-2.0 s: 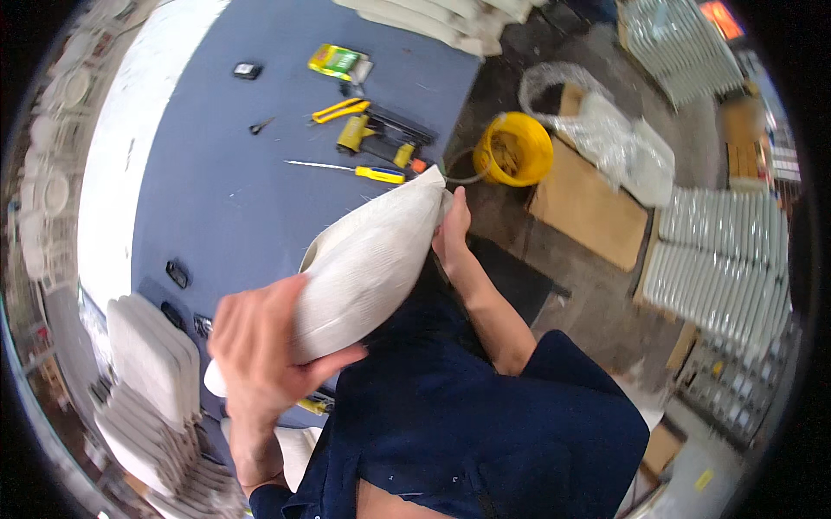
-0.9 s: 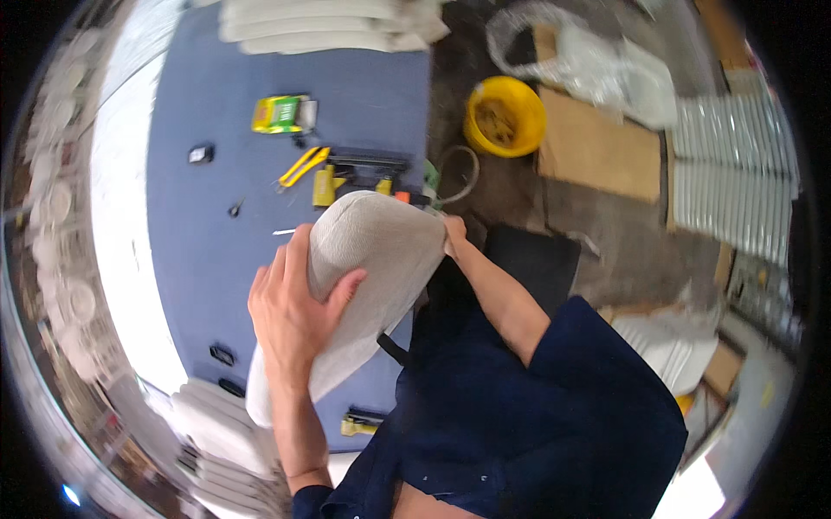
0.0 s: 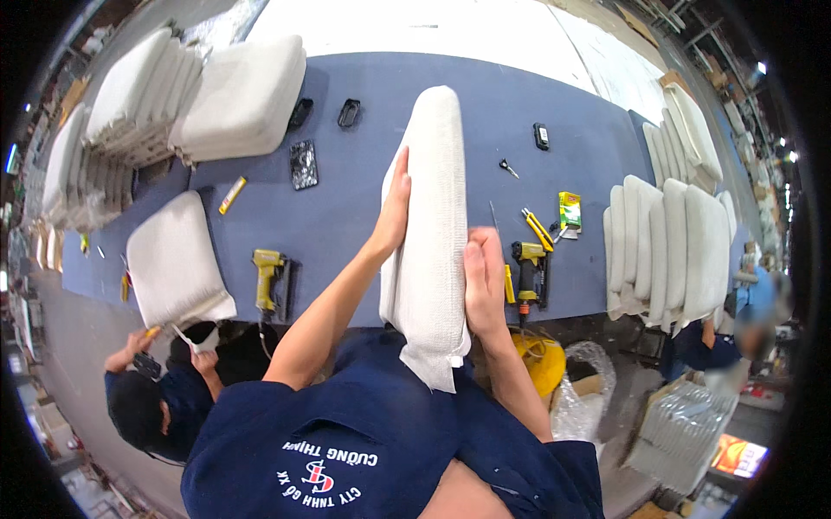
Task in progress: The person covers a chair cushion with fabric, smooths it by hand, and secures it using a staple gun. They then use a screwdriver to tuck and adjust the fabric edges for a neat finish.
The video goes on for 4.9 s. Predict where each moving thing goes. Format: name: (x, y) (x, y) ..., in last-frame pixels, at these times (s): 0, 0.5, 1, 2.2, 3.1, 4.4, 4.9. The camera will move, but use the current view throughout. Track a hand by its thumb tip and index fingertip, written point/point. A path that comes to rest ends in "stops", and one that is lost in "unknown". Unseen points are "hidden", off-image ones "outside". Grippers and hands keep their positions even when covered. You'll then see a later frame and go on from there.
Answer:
light grey fabric-covered chair cushion: (431, 234) (395, 234) (345, 236) (401, 222) (397, 225) (381, 190) (374, 194)
left hand: (405, 173)/(405, 148) (369, 209)/(364, 182) (352, 164)/(317, 107) (380, 258)/(382, 200) (468, 134)/(466, 116) (379, 109)/(384, 86) (363, 109)/(366, 82)
right hand: (471, 245)/(462, 252) (416, 195)/(420, 161) (386, 254)/(396, 229) (477, 150)/(471, 130) (477, 111)/(492, 94) (353, 141)/(391, 104) (359, 118)/(391, 90)

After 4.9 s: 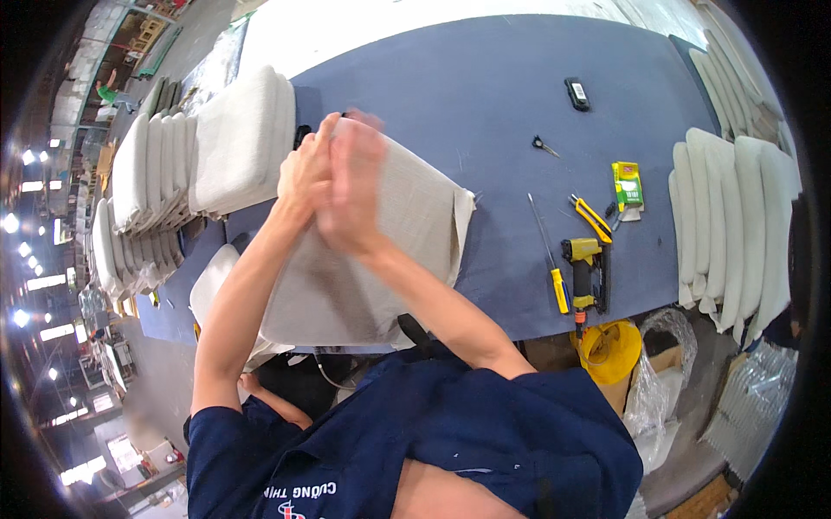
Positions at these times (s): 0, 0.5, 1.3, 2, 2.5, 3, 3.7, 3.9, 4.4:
light grey fabric-covered chair cushion: (377, 240) (381, 246) (388, 285) (381, 310) (350, 277) (349, 263) (365, 242) (361, 249) (359, 251)
left hand: (337, 147)/(330, 113) (385, 137)/(377, 107) (370, 147)/(403, 121) (420, 203)/(402, 153) (352, 172)/(335, 133) (327, 169)/(315, 140) (321, 173)/(308, 144) (314, 179)/(299, 150) (331, 182)/(314, 149)
right hand: (310, 186)/(346, 127) (437, 228)/(457, 200) (427, 173)/(408, 122) (436, 205)/(437, 132) (353, 194)/(362, 145) (376, 226)/(394, 183) (436, 247)/(455, 219) (339, 233)/(360, 177) (417, 246)/(435, 215)

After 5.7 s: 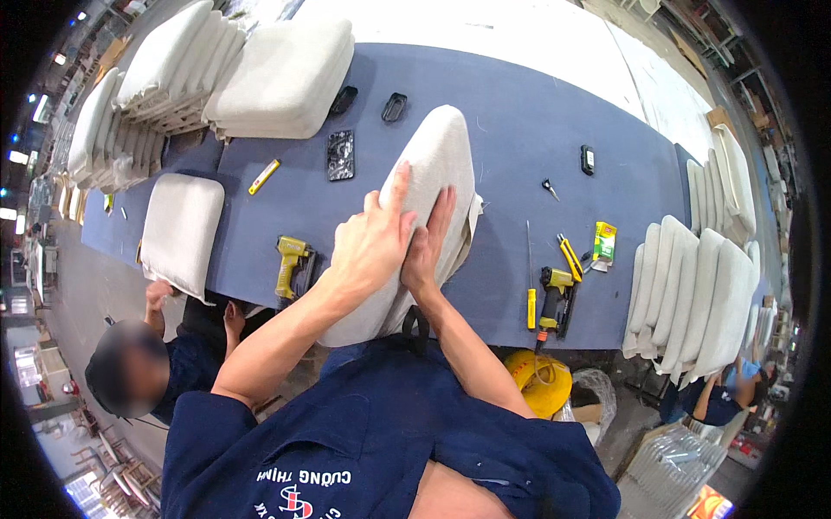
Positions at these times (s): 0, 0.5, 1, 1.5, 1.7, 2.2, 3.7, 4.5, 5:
light grey fabric-covered chair cushion: (418, 221) (431, 234) (418, 228) (379, 241) (409, 238) (449, 262) (373, 235) (392, 242) (351, 248)
left hand: (409, 219)/(399, 166) (389, 212)/(384, 156) (369, 192)/(364, 147) (328, 203)/(318, 168) (383, 232)/(389, 198) (418, 272)/(428, 245) (290, 262)/(279, 229) (336, 287)/(366, 284) (307, 318)/(307, 276)
right hand: (418, 226)/(447, 191) (379, 325)/(429, 197) (376, 243)/(416, 201) (414, 262)/(434, 239) (437, 256)/(445, 241) (478, 275)/(495, 237) (331, 306)/(340, 263) (395, 325)/(408, 271) (328, 320)/(322, 279)

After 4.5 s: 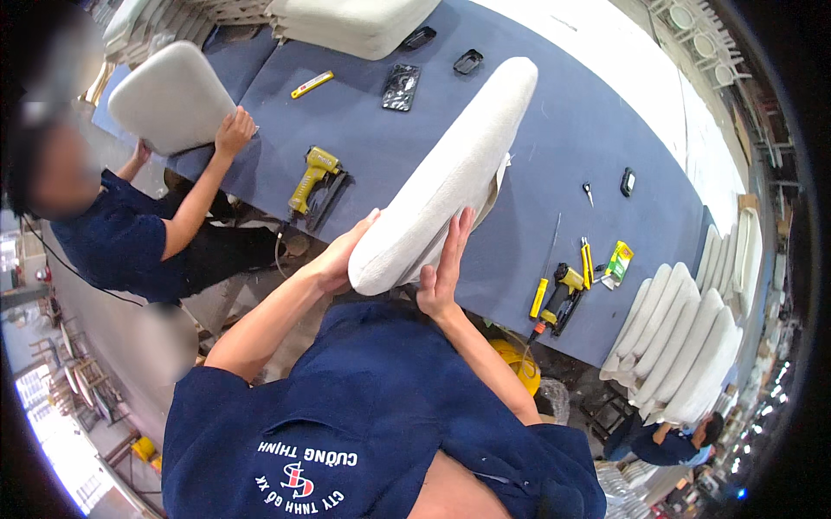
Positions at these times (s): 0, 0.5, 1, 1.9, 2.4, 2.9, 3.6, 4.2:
light grey fabric-covered chair cushion: (448, 182) (416, 170) (419, 174) (458, 195) (497, 209) (467, 195) (455, 151) (426, 165)
left hand: (374, 210)/(399, 218) (342, 231)/(348, 188) (343, 241)/(331, 187) (400, 323)/(398, 233) (427, 325)/(435, 236) (448, 174)/(461, 145) (500, 76)/(498, 36) (489, 66)/(482, 47)
right hand: (427, 267)/(456, 216) (360, 240)/(370, 194) (297, 285)/(295, 196) (403, 284)/(431, 251) (556, 206)/(564, 180) (510, 39)/(507, 47) (514, 55)/(513, 31) (467, 169)/(493, 159)

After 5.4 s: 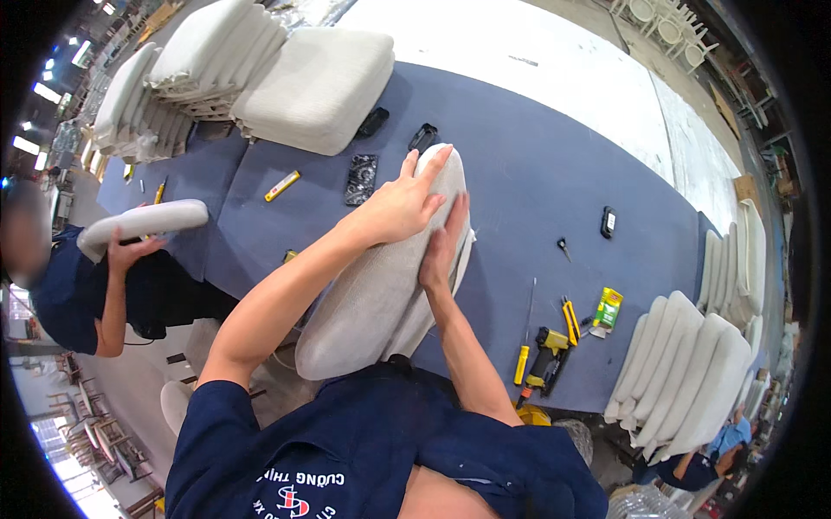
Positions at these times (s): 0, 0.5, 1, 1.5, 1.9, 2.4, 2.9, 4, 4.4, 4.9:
light grey fabric-covered chair cushion: (390, 272) (422, 294) (420, 315) (438, 317) (459, 322) (484, 276) (476, 227) (430, 246) (428, 240) (427, 229)
left hand: (435, 200)/(443, 148) (507, 254)/(531, 204) (354, 331)/(388, 305) (444, 346)/(463, 334) (461, 292)/(467, 298) (514, 160)/(538, 134) (475, 317)/(452, 252) (409, 323)/(424, 290) (406, 330)/(427, 298) (392, 322)/(420, 294)
right hand: (439, 227)/(461, 194) (448, 283)/(451, 272) (436, 335)/(453, 291) (473, 320)/(473, 301) (484, 353)/(479, 345) (487, 381)/(481, 334) (457, 314)/(500, 275) (395, 338)/(450, 297) (448, 338)/(455, 314) (439, 316)/(442, 305)

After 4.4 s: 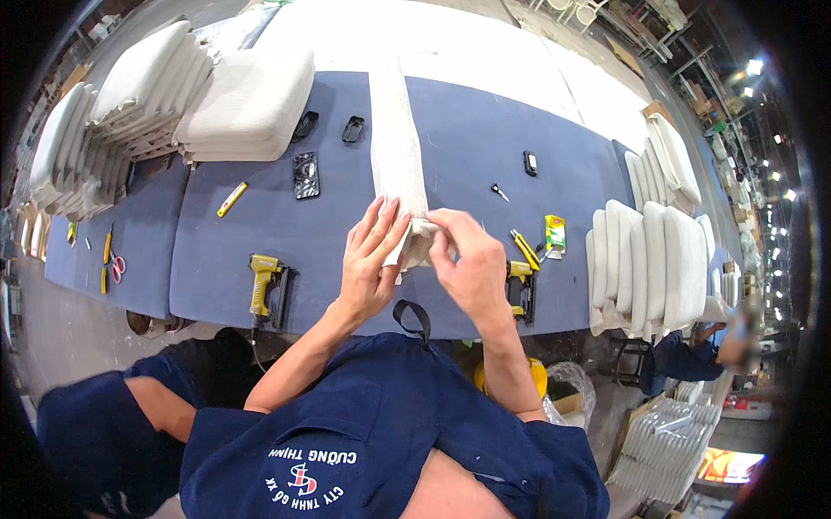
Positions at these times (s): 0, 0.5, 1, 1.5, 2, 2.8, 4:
light grey fabric-covered chair cushion: (397, 162) (394, 156) (397, 144) (395, 149) (388, 153) (387, 259) (494, 233)
left hand: (395, 255)/(407, 213) (383, 241)/(400, 212) (409, 245)/(424, 179) (408, 225)/(418, 194) (399, 244)/(418, 213) (305, 310)/(307, 250) (361, 210)/(374, 174)
right hand: (436, 236)/(436, 211) (421, 229)/(421, 213) (421, 227)/(426, 218) (417, 232)/(425, 229) (409, 250)/(417, 246) (445, 270)/(447, 259) (383, 249)/(409, 200)

